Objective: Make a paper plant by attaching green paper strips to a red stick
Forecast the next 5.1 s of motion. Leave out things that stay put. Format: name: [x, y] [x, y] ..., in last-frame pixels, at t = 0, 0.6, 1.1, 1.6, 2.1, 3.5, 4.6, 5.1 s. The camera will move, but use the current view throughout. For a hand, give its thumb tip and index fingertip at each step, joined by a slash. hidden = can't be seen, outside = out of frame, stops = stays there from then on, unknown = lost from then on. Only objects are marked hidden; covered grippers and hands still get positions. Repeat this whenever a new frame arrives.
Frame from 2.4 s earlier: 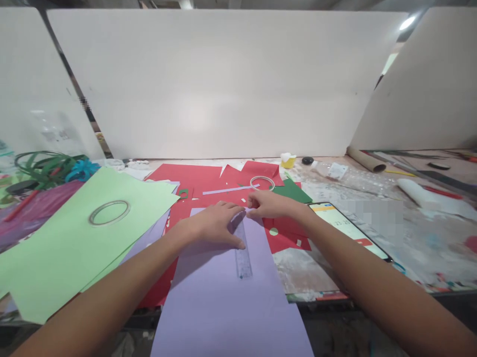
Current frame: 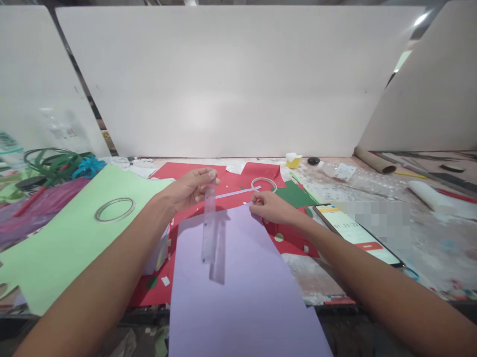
large purple paper sheet: [235, 280] [220, 277] stops
clear plastic ruler: [209, 223] [246, 241] [248, 240] [247, 235] [249, 234] stops
left hand: [219, 175]/[213, 181] [246, 220]/[248, 200] [259, 239]/[249, 209] [256, 231]/[248, 205] [258, 232]/[250, 204] [261, 234]/[250, 206] [261, 233]/[251, 207] [260, 235]/[252, 212]
right hand: [254, 211]/[258, 209] [253, 217]/[259, 217] [252, 211]/[259, 216] [255, 206]/[259, 209] [255, 204]/[259, 208] [255, 204]/[261, 208] [255, 200]/[261, 206] [254, 205]/[260, 207]

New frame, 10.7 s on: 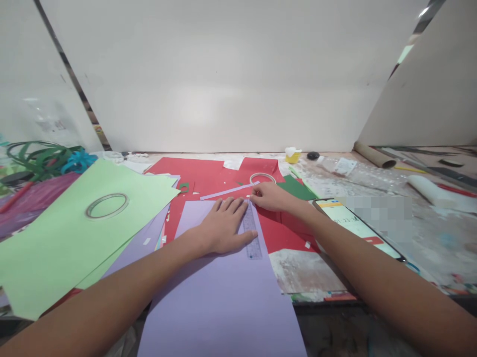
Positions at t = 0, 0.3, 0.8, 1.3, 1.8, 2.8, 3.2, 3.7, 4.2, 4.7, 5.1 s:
right hand: [253, 199]/[261, 201] [253, 199]/[261, 201] [253, 200]/[259, 202] [254, 201]/[259, 202] [252, 200]/[257, 202] [255, 207]/[264, 207] stops

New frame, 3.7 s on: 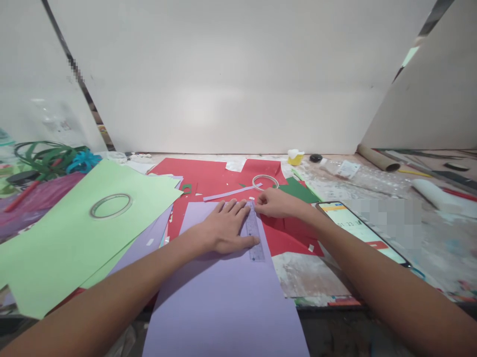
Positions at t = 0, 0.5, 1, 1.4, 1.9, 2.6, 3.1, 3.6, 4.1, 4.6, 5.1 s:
long torn purple paper strip: hidden hidden hidden hidden hidden hidden [254, 209] [256, 209] [255, 217] [256, 214] [260, 217]
right hand: [260, 210]/[270, 209] [258, 210]/[266, 212] [258, 210]/[265, 212] [257, 208]/[264, 210] [259, 213]/[269, 213] [260, 215]/[268, 214] [262, 220]/[271, 221] [262, 225]/[272, 224] [264, 230]/[273, 228] [265, 234]/[275, 231] [268, 243]/[278, 239]

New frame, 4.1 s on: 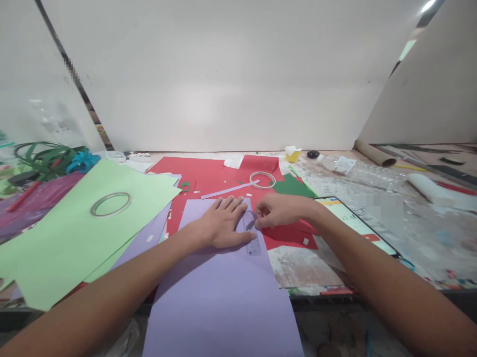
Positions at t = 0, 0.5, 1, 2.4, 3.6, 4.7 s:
large purple paper sheet: [221, 270] [222, 270] [222, 270] [219, 249] [221, 230] [220, 229]
long torn purple paper strip: [252, 213] [252, 210] [256, 213] [237, 213] [237, 199] [239, 204]
right hand: [260, 225]/[269, 223] [261, 230]/[270, 226] [264, 237]/[273, 233] [256, 220]/[263, 223] [254, 207]/[264, 209] [258, 214]/[267, 214]

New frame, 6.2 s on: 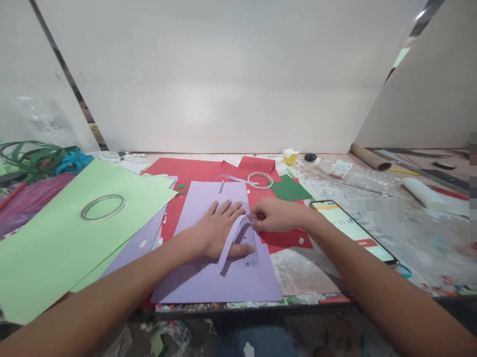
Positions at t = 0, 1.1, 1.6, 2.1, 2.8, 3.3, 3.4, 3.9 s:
large purple paper sheet: [218, 234] [218, 234] [217, 230] [217, 230] [218, 225] [220, 217] stops
long torn purple paper strip: [233, 231] [240, 252] [244, 246] [254, 253] [238, 234] [243, 237] [242, 238] [252, 241]
left hand: [256, 251]/[250, 212] [254, 250]/[247, 210] [249, 244]/[249, 211] [242, 261]/[248, 229] [248, 253]/[248, 230] [253, 241]/[251, 231] [249, 241]/[249, 232] [245, 239]/[244, 234]
right hand: [259, 225]/[267, 225] [263, 238]/[268, 239] [261, 230]/[264, 230] [260, 230]/[261, 231] [258, 223]/[260, 225] [258, 221]/[256, 224] [258, 222]/[255, 225] [262, 223]/[258, 225]

